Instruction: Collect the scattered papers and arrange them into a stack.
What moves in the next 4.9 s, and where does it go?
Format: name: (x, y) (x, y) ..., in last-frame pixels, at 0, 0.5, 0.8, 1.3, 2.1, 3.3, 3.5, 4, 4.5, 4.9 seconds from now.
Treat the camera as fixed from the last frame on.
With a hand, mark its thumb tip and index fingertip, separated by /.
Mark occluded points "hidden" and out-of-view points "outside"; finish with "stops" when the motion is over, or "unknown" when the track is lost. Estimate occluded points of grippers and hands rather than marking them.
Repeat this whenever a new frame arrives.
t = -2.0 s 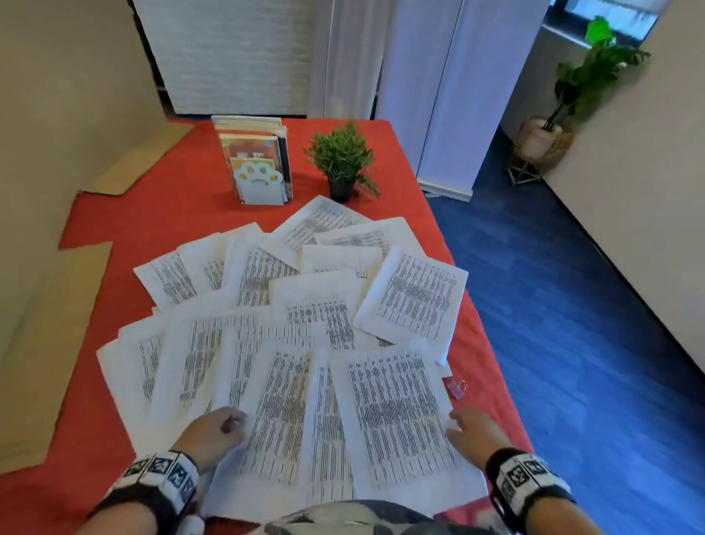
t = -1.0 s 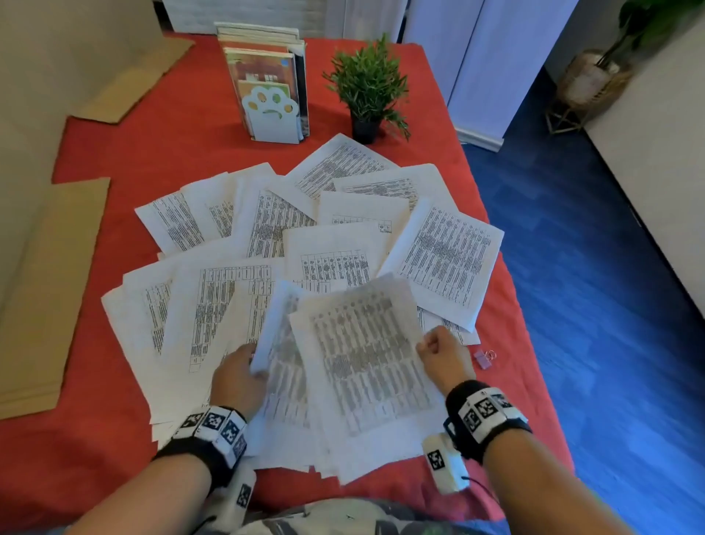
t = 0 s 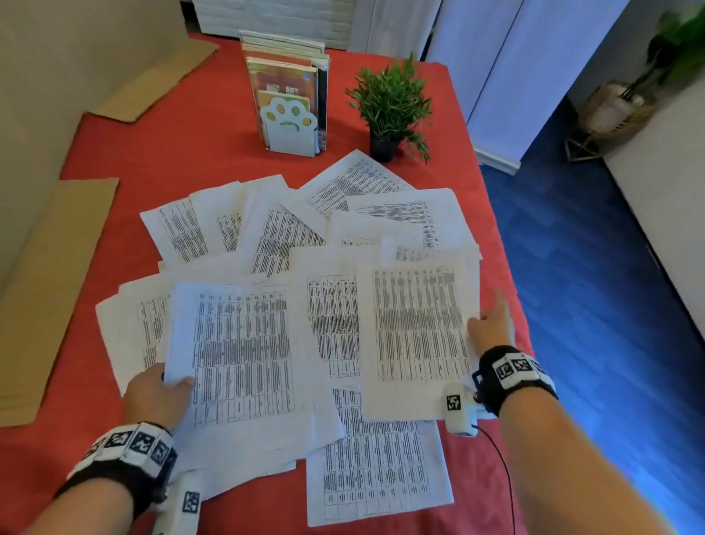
stack of printed papers: (242, 370) (254, 381) (243, 375) (223, 371) (324, 370) (214, 375) (205, 384) (294, 380) (277, 388) (279, 388)
printed paper sheets: (419, 331) (350, 360) (356, 357) (371, 416) (335, 349) (381, 358) (392, 350) (376, 336) hidden hidden
printed paper sheets: hidden hidden hidden (410, 326) (410, 326) (410, 326) (410, 326) (410, 326) (395, 340) (407, 321)
left hand: (188, 380)/(180, 379) (209, 382)/(199, 385) (189, 375)/(179, 367) (172, 385)/(162, 377) (231, 376)/(233, 356) (160, 395)/(152, 384) (148, 401)/(132, 379) (234, 384)/(233, 355) (240, 399)/(211, 350) (239, 391)/(219, 368)
right hand: (479, 323)/(490, 289) (391, 328)/(392, 325) (406, 324)/(414, 305) (425, 380)/(433, 379) (394, 349)/(397, 366) (412, 375)/(422, 353) (424, 372)/(433, 348) (376, 380)/(373, 353) (445, 351)/(452, 331) (457, 333)/(465, 331)

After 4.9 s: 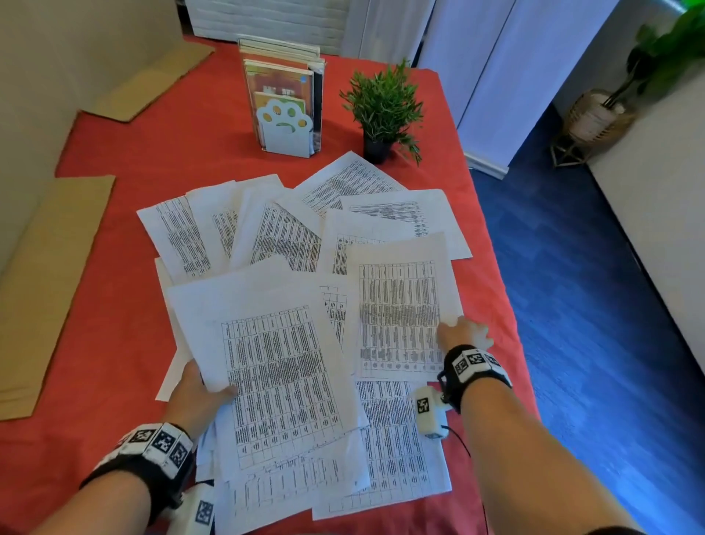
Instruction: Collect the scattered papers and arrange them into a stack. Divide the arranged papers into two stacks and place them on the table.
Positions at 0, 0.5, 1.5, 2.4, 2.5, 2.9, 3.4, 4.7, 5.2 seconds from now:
stack of printed papers: (275, 381) (258, 376) (234, 379) (205, 377) (224, 371) (255, 363) (317, 378) (348, 243) (360, 312)
printed paper sheets: (401, 311) (373, 300) (350, 372) (342, 281) (345, 285) (357, 289) (397, 319) hidden hidden
left hand: (236, 383)/(216, 361) (210, 383)/(202, 354) (179, 379)/(171, 366) (159, 388)/(153, 370) (174, 377)/(169, 359) (209, 364)/(198, 343) (270, 358)/(263, 344) (289, 280)/(261, 246) (299, 330)/(283, 279)
right hand: (448, 326)/(456, 324) (424, 320)/(417, 326) (400, 347)/(402, 363) (391, 303)/(389, 298) (386, 308)/(385, 302) (379, 322)/(372, 305) (419, 366)/(406, 348) (411, 300)/(417, 264) unknown

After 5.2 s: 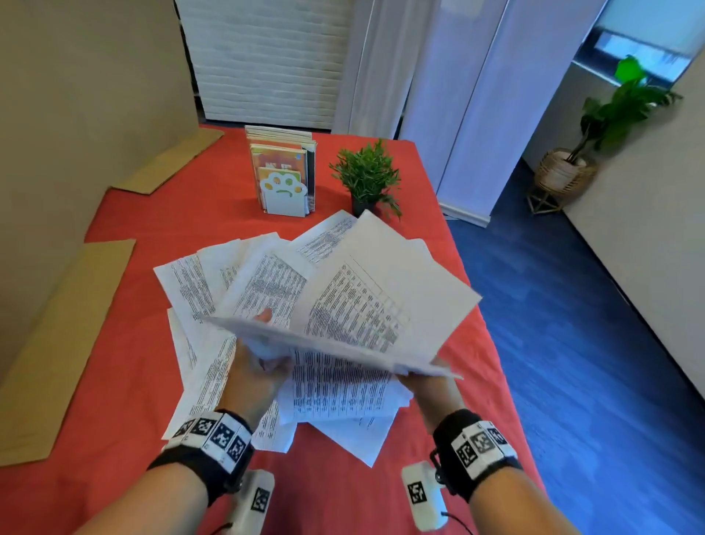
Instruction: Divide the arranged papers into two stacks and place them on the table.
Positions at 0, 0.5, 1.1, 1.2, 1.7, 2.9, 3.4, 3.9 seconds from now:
stack of printed papers: (347, 342) (350, 375) (355, 377) (367, 372) (348, 292) (344, 342) (346, 346) (328, 356)
left hand: (295, 360)/(281, 316) (302, 351)/(294, 323) (279, 373)/(322, 366) (263, 347)/(322, 350) (313, 321)/(297, 287) (320, 362)/(286, 317) (312, 356)/(286, 319) (310, 363)/(311, 334)

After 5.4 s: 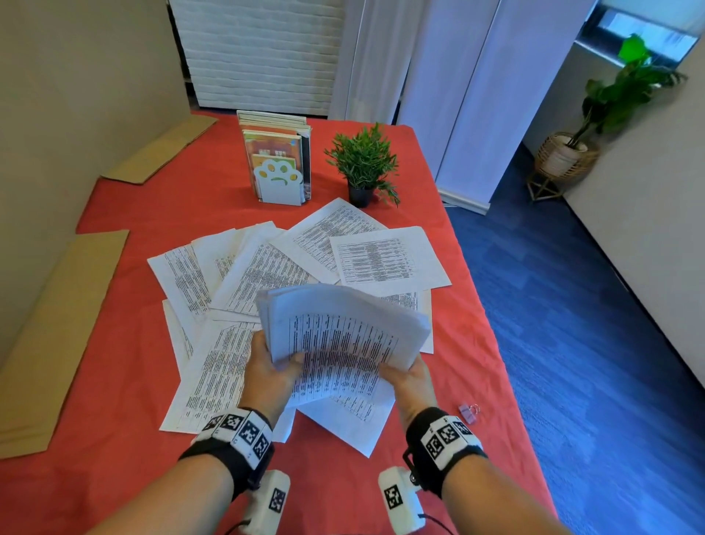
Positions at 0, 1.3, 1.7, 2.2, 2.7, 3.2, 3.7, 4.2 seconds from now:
stack of printed papers: (342, 342) (325, 352) (327, 323) (336, 333) (249, 367) (217, 364) (247, 357) (374, 326)
loose bunch of printed papers: (262, 276) (262, 276) (262, 276) (262, 276) (262, 276) (280, 277) (236, 242) (221, 300)
printed paper sheet: (355, 419) (355, 419) (355, 419) (355, 419) (355, 351) (298, 358) (270, 398) (287, 363)
printed paper sheet: (388, 260) (388, 260) (388, 260) (388, 260) (388, 260) (343, 253) (303, 256) (303, 256)
left hand: (303, 354)/(287, 334) (281, 351)/(279, 320) (285, 332)/(277, 315) (289, 356)/(288, 336) (207, 381)/(203, 366) (175, 379)/(169, 366) (201, 370)/(196, 355) (323, 345)/(308, 326)
right hand: (375, 371)/(381, 344) (381, 324)/(404, 257) (377, 333)/(380, 330) (381, 356)/(384, 338) (417, 326)/(436, 313) (363, 329)/(354, 296) (308, 320)/(310, 319) (425, 337)/(422, 329)

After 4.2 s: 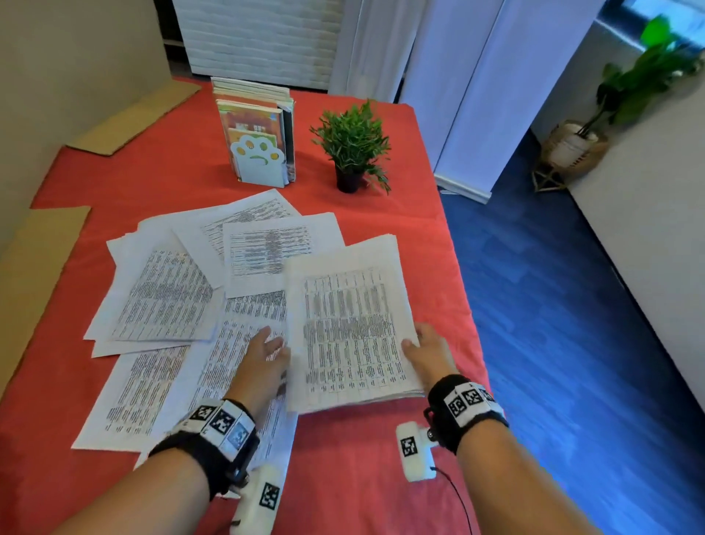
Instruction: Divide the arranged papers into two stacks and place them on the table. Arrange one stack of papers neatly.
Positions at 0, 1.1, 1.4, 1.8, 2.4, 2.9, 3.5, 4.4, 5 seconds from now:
stack of printed papers: (350, 325) (406, 318) stops
loose bunch of printed papers: (171, 296) (158, 296) (153, 290) (160, 291) (145, 315) (107, 295) (169, 324) (71, 318) (169, 331)
printed paper sheet: (226, 370) (226, 370) (170, 389) (194, 293) (214, 265) (197, 294) hidden hidden hidden
printed paper sheet: (278, 248) (278, 248) (278, 248) (278, 248) (278, 248) (278, 248) (278, 248) (281, 255) (282, 313)
left hand: (286, 349)/(273, 326) (152, 362)/(136, 348) (91, 337)/(85, 323) (109, 333)/(105, 304) (111, 361)/(118, 337) (43, 338)/(11, 306) (133, 345)/(113, 321) (27, 357)/(28, 346) (123, 337)/(133, 340)
right hand: (402, 343)/(399, 332) (322, 364)/(321, 376) (287, 376)/(296, 371) (323, 311)/(320, 308) (309, 277)/(315, 276) (321, 295)/(315, 290) (262, 307)/(247, 304) (211, 299)/(213, 272) (290, 337)/(278, 322)

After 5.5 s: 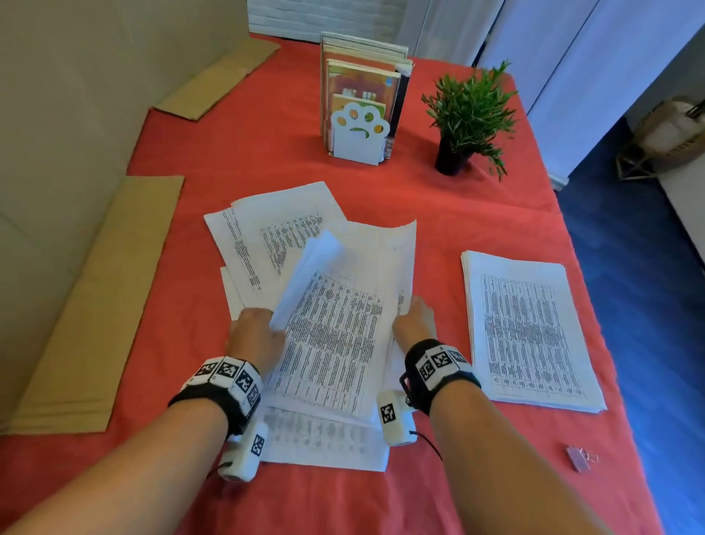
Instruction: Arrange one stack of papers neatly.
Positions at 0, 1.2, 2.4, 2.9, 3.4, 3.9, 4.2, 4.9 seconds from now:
loose bunch of printed papers: (331, 331) (321, 329) (350, 347) (337, 349) (370, 345) (393, 326) (363, 332) (348, 335)
left hand: (278, 328)/(272, 325) (276, 331)/(266, 322) (312, 373)/(305, 356) (301, 361)/(280, 318) (277, 294)/(244, 293) (271, 349)/(273, 304) (283, 334)/(271, 318) (297, 346)/(286, 313)
right hand: (400, 321)/(395, 311) (377, 338)/(379, 322) (407, 342)/(409, 314) (374, 337)/(386, 318) (414, 351)/(419, 339) (432, 336)/(437, 325) (411, 335)/(414, 332) (406, 338)/(431, 305)

